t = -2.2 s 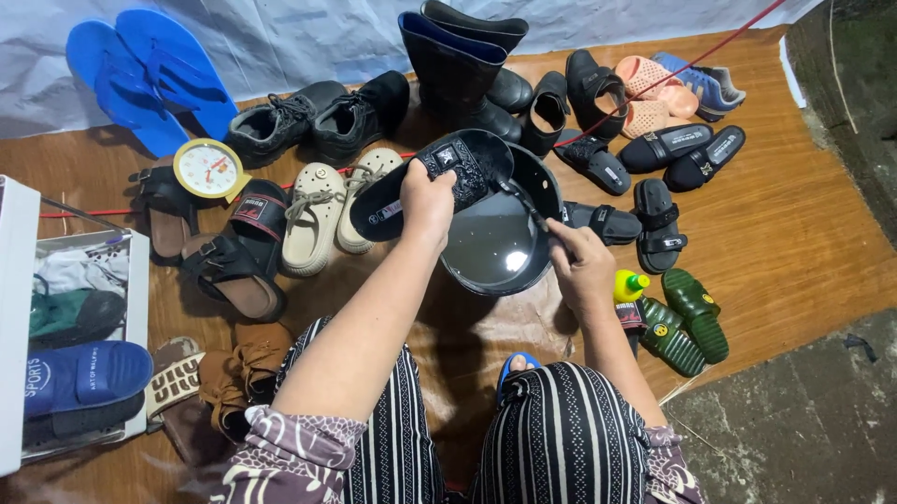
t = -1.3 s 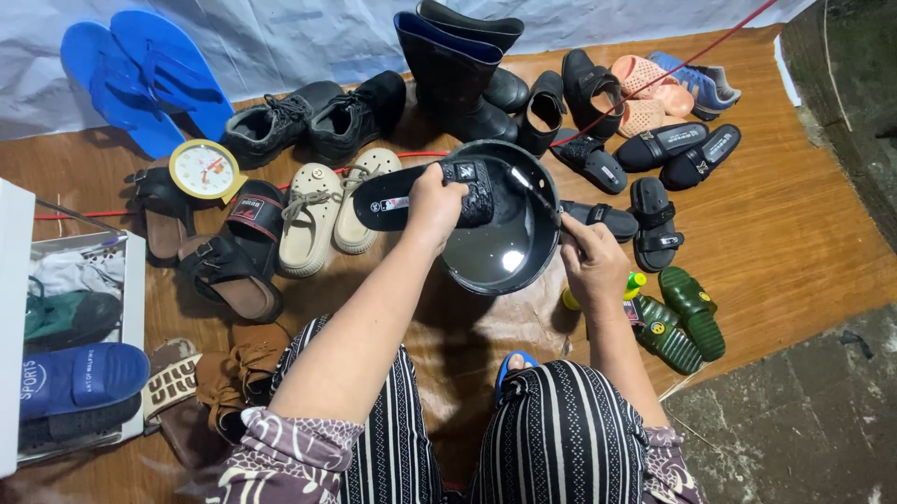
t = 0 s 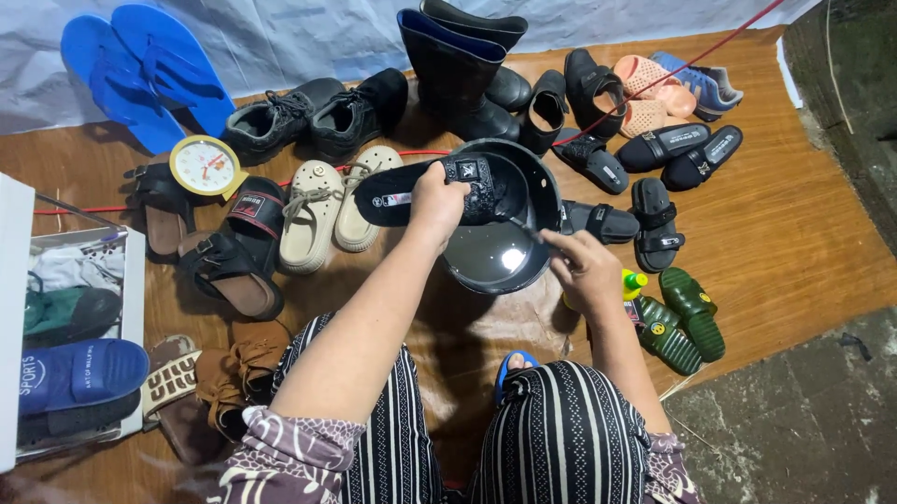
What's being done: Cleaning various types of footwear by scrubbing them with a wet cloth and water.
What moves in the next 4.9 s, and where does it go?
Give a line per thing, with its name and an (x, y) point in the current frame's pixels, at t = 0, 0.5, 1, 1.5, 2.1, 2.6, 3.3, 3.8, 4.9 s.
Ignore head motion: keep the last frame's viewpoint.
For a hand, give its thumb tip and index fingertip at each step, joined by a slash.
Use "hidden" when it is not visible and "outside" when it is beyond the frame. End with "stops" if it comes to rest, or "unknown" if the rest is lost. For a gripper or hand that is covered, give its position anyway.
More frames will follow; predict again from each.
black slide sandal with textured strap: (437, 190) (434, 190) (451, 197) (459, 192) (462, 204) (465, 195) (470, 181) (466, 177) (481, 176)
small black scrubbing brush: (521, 224) (533, 204) (543, 195) (521, 218) (537, 204) (546, 196) (561, 198) (559, 207) (492, 172)
left hand: (470, 189)/(464, 181) (464, 183)/(453, 169) (486, 205)/(481, 193) (481, 204)/(482, 189) (493, 171)/(487, 174) (491, 145)/(502, 170) (502, 223)/(504, 216) (499, 221)/(503, 219) (518, 215)/(509, 226)
right hand: (552, 253)/(545, 232) (563, 245)/(558, 224) (573, 236)/(568, 216) (550, 246)/(544, 226) (558, 241)/(553, 221) (568, 237)/(566, 216) (579, 237)/(577, 218) (581, 244)/(579, 228) (545, 217)/(527, 184)

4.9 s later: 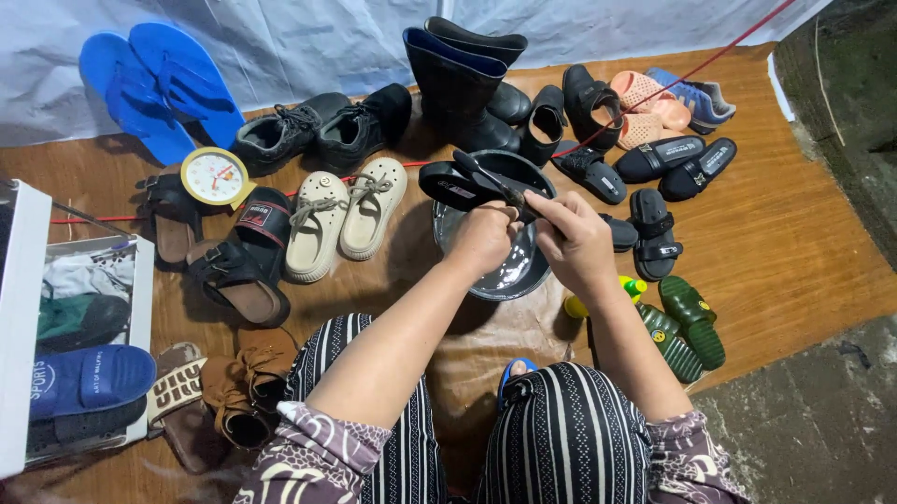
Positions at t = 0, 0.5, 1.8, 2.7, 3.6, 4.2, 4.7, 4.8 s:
small black scrubbing brush: (495, 183) (525, 202) (558, 212) (552, 214) (564, 218) (554, 206) (544, 230) (515, 238)
left hand: (519, 225)/(510, 235) (515, 216)/(508, 228) (509, 210)/(504, 223) (511, 211)/(506, 220) (512, 224)/(509, 191) (512, 233)/(510, 198) (511, 211)/(501, 190) (507, 187)/(492, 179)
right hand: (545, 226)/(528, 195) (564, 247)/(555, 221) (591, 257)/(582, 229) (577, 257)/(569, 231) (578, 255)/(572, 230) (578, 252)/(572, 228) (566, 265)/(557, 241) (556, 272)/(546, 250)

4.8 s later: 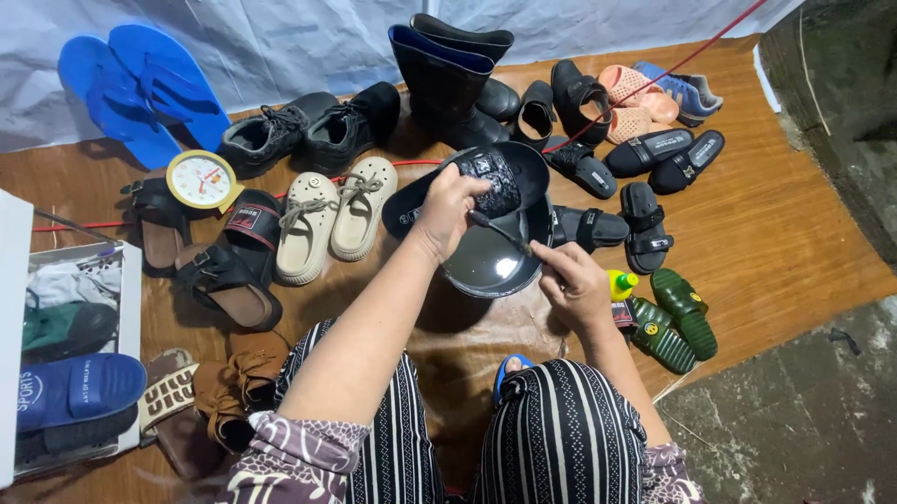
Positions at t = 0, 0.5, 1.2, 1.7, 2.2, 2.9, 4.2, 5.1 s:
black slide sandal with textured strap: (465, 190) (464, 194) (483, 201) (501, 200) (480, 194) (483, 193) (473, 166) (465, 183)
small black scrubbing brush: (505, 232) (542, 210) (538, 169) (567, 148) (517, 208) (535, 195) (507, 197) (502, 194)
left hand: (494, 182)/(479, 174) (474, 144)/(479, 153) (477, 146)/(493, 162) (525, 203)/(513, 209) (480, 166)/(476, 169) (475, 147)/(483, 156) (451, 134)/(474, 153) (436, 131)/(459, 153)
right hand: (547, 266)/(536, 244) (560, 254)/(550, 230) (545, 230)/(549, 208) (550, 206)/(550, 201) (547, 246)/(537, 217) (549, 242)/(545, 215) (524, 239)/(525, 211) (532, 235)/(526, 211)

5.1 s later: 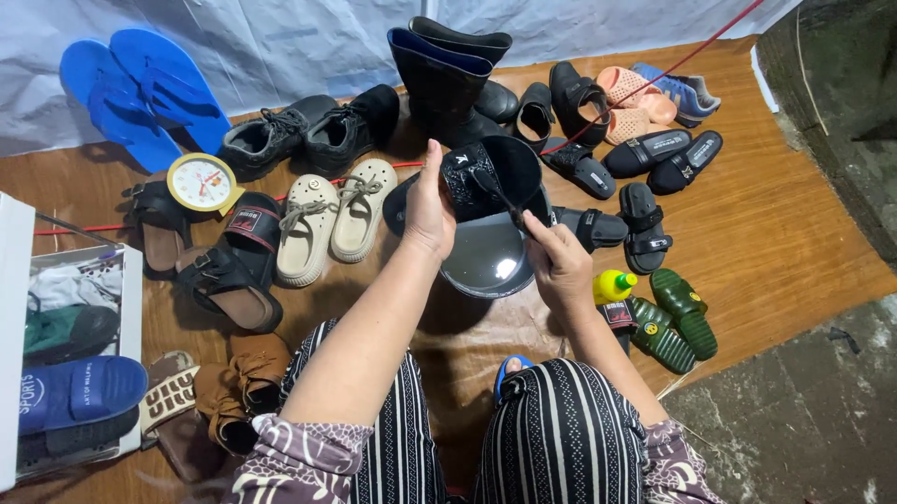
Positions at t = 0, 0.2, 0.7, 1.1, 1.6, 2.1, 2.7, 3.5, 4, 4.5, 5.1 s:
black slide sandal with textured strap: (465, 183) (464, 183) (460, 182) (451, 185) (450, 164) (450, 168) (453, 181) (452, 178) (463, 178) (449, 178) (436, 179)
small black scrubbing brush: (502, 195) (509, 186) (514, 190) (508, 188) (521, 183) (541, 173) (535, 219) (547, 199) (510, 206) (501, 198) (473, 213)
left hand: (436, 132)/(459, 153) (450, 136)/(466, 143) (462, 142)/(479, 148) (470, 146)/(478, 158) (494, 206)/(491, 190) (489, 211)/(489, 202) (474, 198)/(465, 189) (473, 200)/(464, 181) (473, 189)/(469, 171) (456, 149)/(449, 153) (433, 149)/(428, 155)
right hand: (532, 235)/(526, 211) (535, 233)/(533, 205) (538, 232)/(537, 205) (536, 233)/(532, 205) (556, 219)/(548, 193) (572, 219)/(565, 194) (534, 249)/(532, 248) (570, 242)/(562, 207) (550, 242)/(540, 210) (522, 252)/(518, 214) (475, 264)/(478, 230)

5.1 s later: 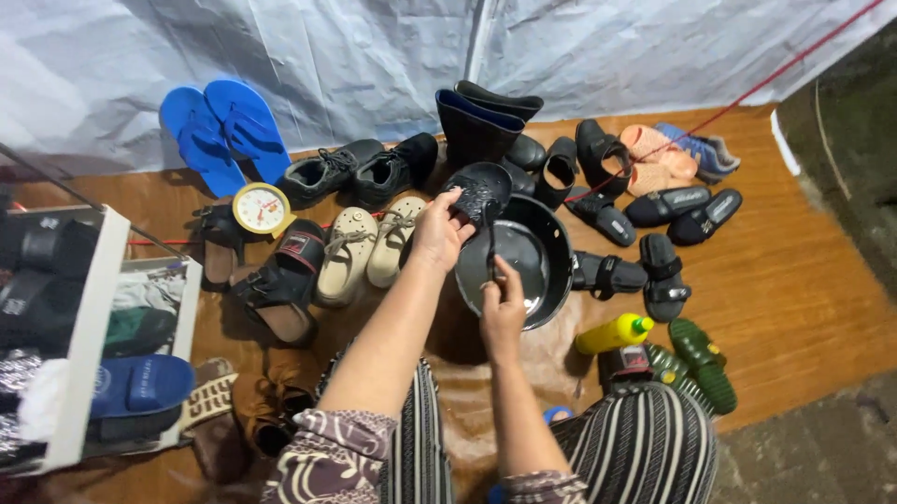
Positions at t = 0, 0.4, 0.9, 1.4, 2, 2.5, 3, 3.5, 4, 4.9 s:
black slide sandal with textured strap: (462, 210) (461, 199) (459, 207) (450, 218) (407, 209) (417, 217) (417, 221) (404, 213) (489, 222) (537, 224)
small black scrubbing brush: (492, 241) (482, 241) (478, 252) (493, 255) (469, 264) (493, 258) (476, 260) (482, 263) (511, 274) (582, 254)
left hand: (462, 185)/(456, 190) (463, 179)/(447, 188) (474, 187)/(460, 194) (487, 206)/(470, 207) (441, 213)/(433, 208) (436, 215)/(428, 212) (446, 230)/(439, 221) (436, 231)/(435, 224) (463, 257)/(476, 238) (498, 247)/(495, 208)
right hand: (491, 286)/(496, 256) (475, 285)/(484, 258) (469, 295)/(480, 271) (488, 285)/(496, 261) (485, 300)/(481, 271) (498, 295)/(501, 266) (484, 297)/(482, 271) (494, 296)/(493, 271) (486, 286)/(496, 285) (539, 276)/(544, 280)

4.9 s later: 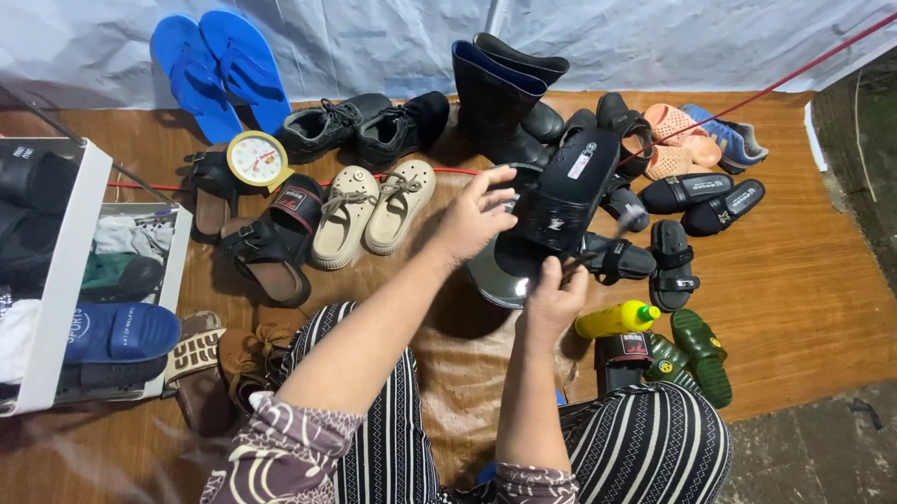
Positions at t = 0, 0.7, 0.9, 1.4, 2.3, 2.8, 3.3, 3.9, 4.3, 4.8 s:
black slide sandal with textured strap: (561, 200) (538, 206) (528, 201) (473, 198) (463, 202) (462, 203) (459, 198) (469, 203) (473, 204) (463, 196)
small black scrubbing brush: (605, 238) (573, 229) (520, 251) (495, 230) (491, 230) (521, 235) (530, 226) (491, 227) (498, 222) (501, 225)
left hand: (515, 222)/(516, 179) (510, 205)/(505, 214) (506, 203)/(492, 204) (485, 202)/(468, 202) (473, 191)/(460, 198) (464, 186)/(454, 193) (458, 170)/(448, 183) (461, 155)/(456, 182) (461, 152)/(455, 179) (446, 144)/(442, 172)
right hand: (556, 257)/(560, 261) (520, 251)/(519, 261) (504, 252)/(503, 257) (498, 260)/(499, 242) (499, 260)/(504, 245) (518, 262)/(523, 247) (521, 261)/(527, 246) (499, 256)/(504, 240) (506, 255)/(513, 239) (506, 257)/(513, 242)

